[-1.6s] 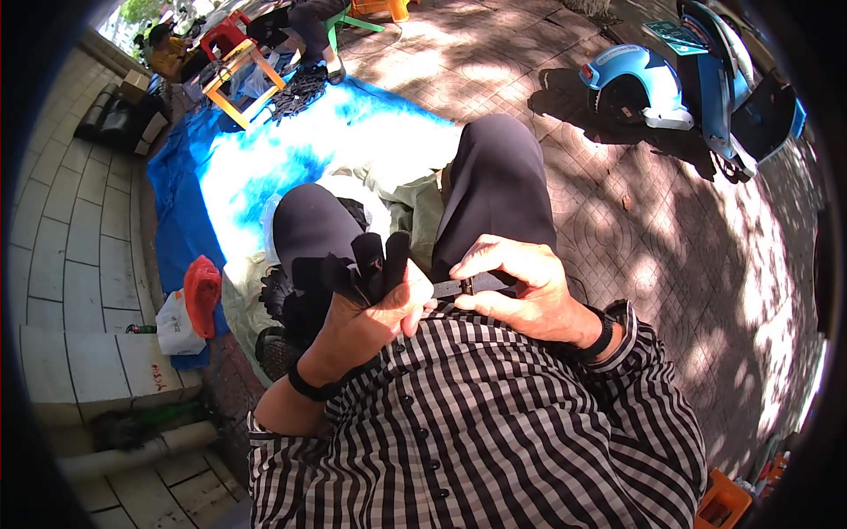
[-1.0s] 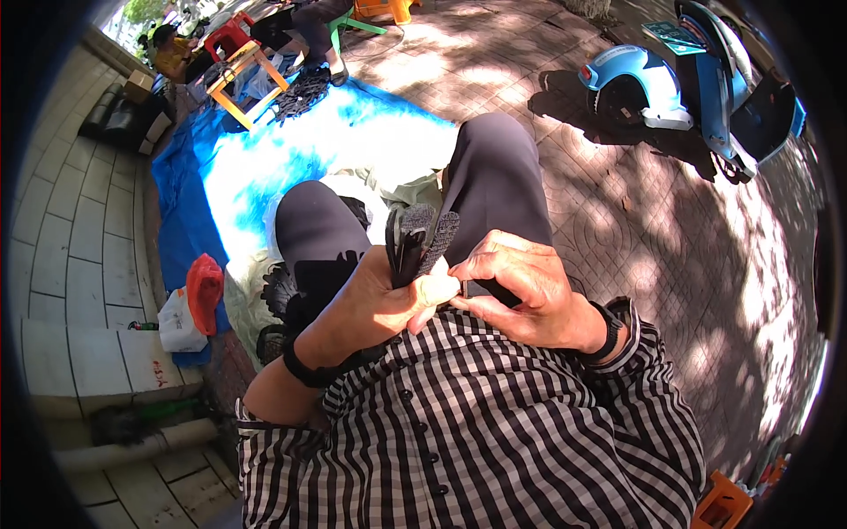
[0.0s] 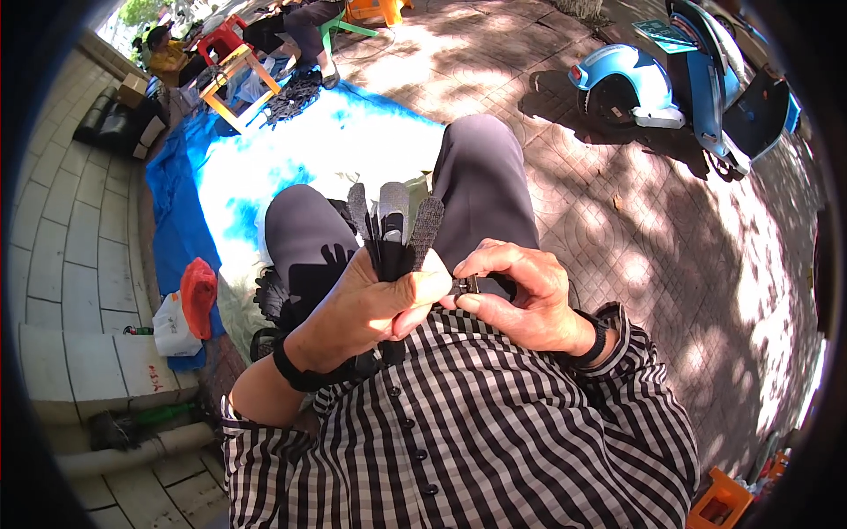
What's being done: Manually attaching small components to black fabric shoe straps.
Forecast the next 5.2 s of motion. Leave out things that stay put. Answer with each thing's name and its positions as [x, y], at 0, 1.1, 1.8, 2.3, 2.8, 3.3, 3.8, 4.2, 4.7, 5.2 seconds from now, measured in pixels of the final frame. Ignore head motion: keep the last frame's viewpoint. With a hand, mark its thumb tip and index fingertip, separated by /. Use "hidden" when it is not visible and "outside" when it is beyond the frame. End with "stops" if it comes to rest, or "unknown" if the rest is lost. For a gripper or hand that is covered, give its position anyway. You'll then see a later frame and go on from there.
bundle of black fabric straps: [393, 245] [406, 221] [411, 235] [418, 235] [447, 255] [451, 273] [441, 264] [444, 257] [449, 264] [433, 251]
black fabric strap: [474, 286] [466, 279] [475, 280] [476, 283] [461, 281] hidden hidden hidden hidden [465, 259]
left hand: [445, 269]/[441, 299] [451, 268]/[441, 285] [448, 271]/[442, 291] [447, 276]/[437, 287] [449, 281]/[445, 291] [457, 282]/[448, 318] [451, 280]/[439, 314] [462, 287]/[442, 320] [467, 286]/[458, 307] [451, 257]/[437, 281]
right hand: [463, 300]/[466, 273] [465, 293]/[467, 262] [463, 291]/[469, 267] [465, 298]/[462, 273] [465, 283]/[472, 281] [465, 289]/[475, 282] [464, 289]/[468, 285] [473, 287]/[471, 283] [473, 292]/[479, 287] [475, 270]/[479, 250]

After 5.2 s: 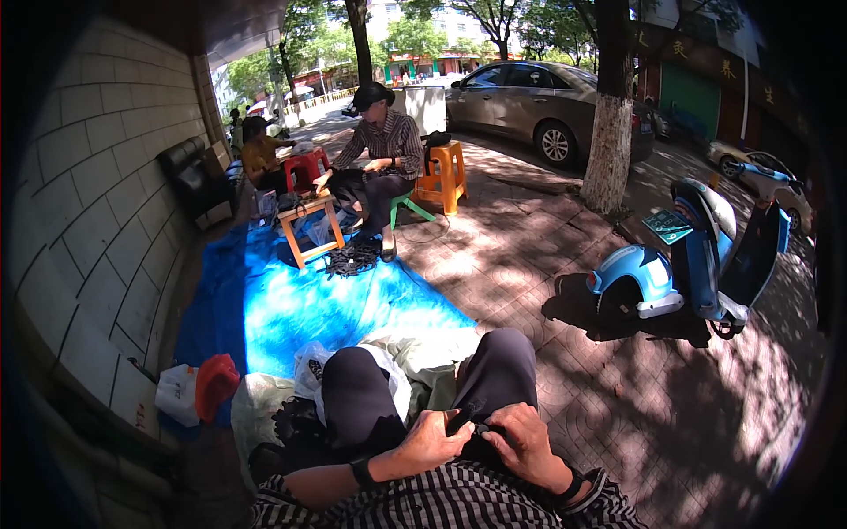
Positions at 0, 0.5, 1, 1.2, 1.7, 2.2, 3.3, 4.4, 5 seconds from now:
bundle of black fabric straps: [459, 421] [454, 422] [458, 413] [460, 414] [462, 428] [462, 410] [460, 398] hidden [431, 426]
black fabric strap: [482, 428] [488, 423] [495, 417] [488, 420] [492, 420] [485, 416] [482, 407] hidden hidden
left hand: [472, 426]/[457, 442] [476, 428]/[461, 441] [481, 433]/[475, 439] [481, 438]/[472, 440] [476, 437]/[463, 433] [478, 418]/[475, 426] [473, 409]/[476, 409] [537, 420]/[539, 423] [466, 430]/[478, 427]
right hand: [488, 437]/[494, 423] [478, 438]/[481, 424] [497, 423]/[488, 418] [490, 429]/[479, 426] [494, 423]/[486, 419] [501, 414]/[491, 409] [490, 411]/[487, 418] [472, 391]/[470, 400] [479, 403]/[478, 414]

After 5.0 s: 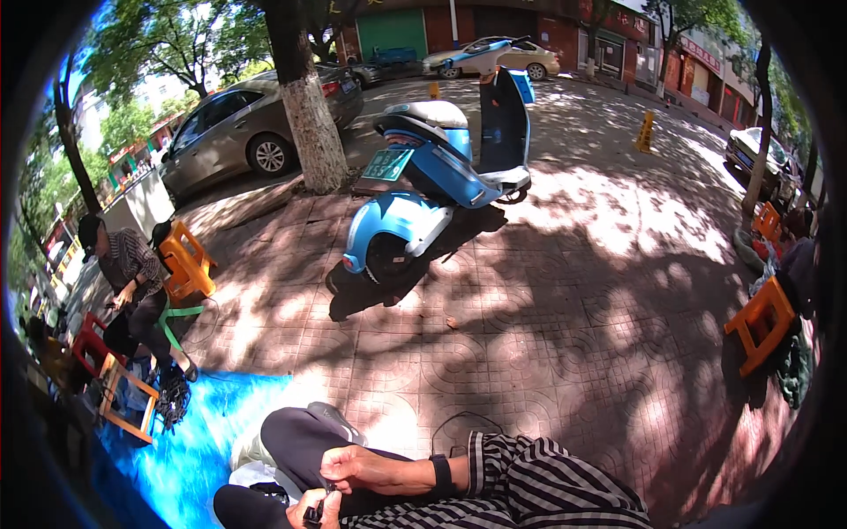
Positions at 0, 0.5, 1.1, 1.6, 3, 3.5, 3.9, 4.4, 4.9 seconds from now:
bundle of black fabric straps: [314, 513] [333, 514] [329, 511] outside [301, 504] [286, 511] [207, 523] outside [261, 515]
black fabric strap: hidden [342, 487] [323, 479] hidden hidden hidden hidden hidden hidden
left hand: [340, 493]/[345, 484] [351, 514]/[343, 510] [340, 514]/[343, 514] outside [321, 515]/[340, 517] [298, 519]/[315, 520] [224, 522]/[230, 526] outside [265, 516]/[260, 514]
right hand: [326, 467]/[336, 474] [345, 499]/[337, 503] [322, 494]/[328, 493] [298, 489]/[312, 487] [300, 491]/[306, 494] [309, 486]/[316, 493] [300, 484]/[306, 490] [299, 483]/[309, 486] [314, 469]/[322, 475]

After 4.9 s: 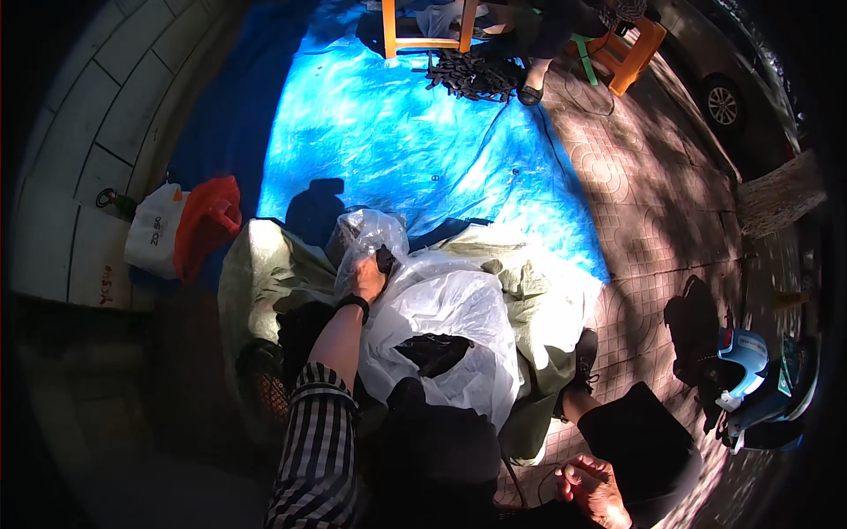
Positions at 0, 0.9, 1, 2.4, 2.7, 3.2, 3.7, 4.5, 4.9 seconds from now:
bundle of black fabric straps: [384, 261] [385, 264] [389, 264] outside outside outside outside outside outside
left hand: [385, 268]/[384, 256] [375, 272]/[373, 273] [375, 279]/[373, 281] outside outside outside outside outside outside
right hand: [577, 468]/[566, 471] [558, 477]/[548, 478] [556, 478]/[546, 479] [624, 518]/outside [614, 511]/[596, 518] [617, 525]/outside [612, 511]/[596, 521] outside outside

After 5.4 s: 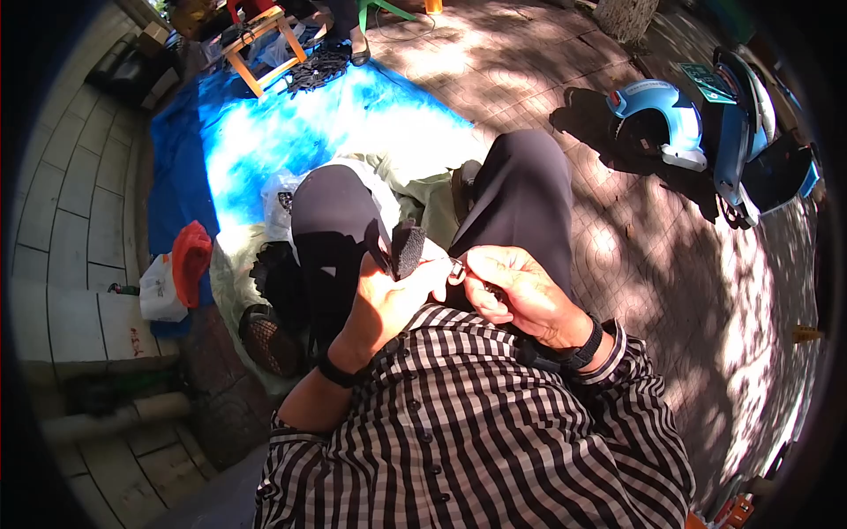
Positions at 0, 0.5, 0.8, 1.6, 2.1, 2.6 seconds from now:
bundle of black fabric straps: [401, 251] [421, 229] [442, 227] [433, 240] [412, 246] [427, 253]
small metal buckle: [457, 270] [478, 250] [484, 236] [502, 233] [495, 239] [510, 239]
left hand: [442, 266]/[445, 268] [458, 258]/[466, 248] [454, 271]/[470, 256] [452, 269]/[465, 272] [447, 267]/[453, 287] [446, 268]/[450, 276]
right hand: [477, 258]/[465, 278] [482, 260]/[477, 246] [501, 239]/[488, 235] [516, 240]/[503, 230] [509, 246]/[497, 237] [518, 248]/[509, 234]

